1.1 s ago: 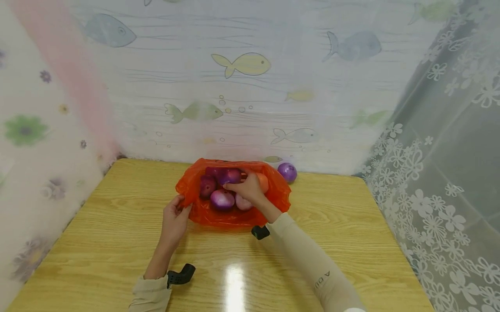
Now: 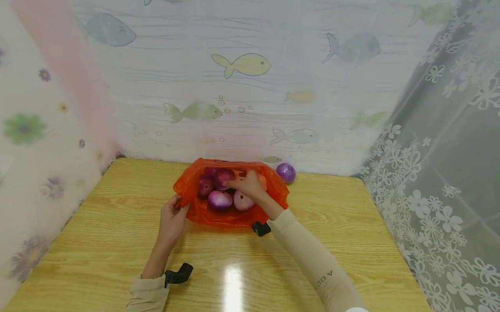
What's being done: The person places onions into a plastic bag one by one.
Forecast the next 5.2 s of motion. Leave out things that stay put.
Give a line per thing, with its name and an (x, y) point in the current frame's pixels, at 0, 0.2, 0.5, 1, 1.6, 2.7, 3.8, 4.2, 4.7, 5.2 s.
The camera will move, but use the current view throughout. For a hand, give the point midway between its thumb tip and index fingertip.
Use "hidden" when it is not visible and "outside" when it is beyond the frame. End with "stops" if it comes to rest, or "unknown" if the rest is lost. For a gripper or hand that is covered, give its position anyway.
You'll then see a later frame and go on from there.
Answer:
bright violet onion: (286, 173) (286, 173) (286, 173) (286, 173) (286, 173) (287, 173) (299, 182) (292, 193) (267, 207) (245, 204)
right hand: (225, 175) (230, 178) (239, 183) (279, 179) (298, 177) (287, 173) (297, 181) (290, 193) (266, 207) (245, 205)

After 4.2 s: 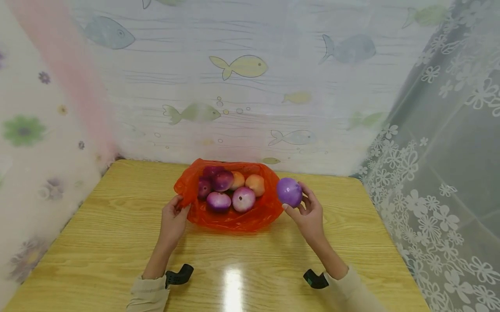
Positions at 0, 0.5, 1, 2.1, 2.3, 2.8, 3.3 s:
bright violet onion: (289, 192) (264, 207) (243, 203) (243, 183) (244, 180) stops
right hand: (288, 193) (264, 207) (243, 205) (241, 181) stops

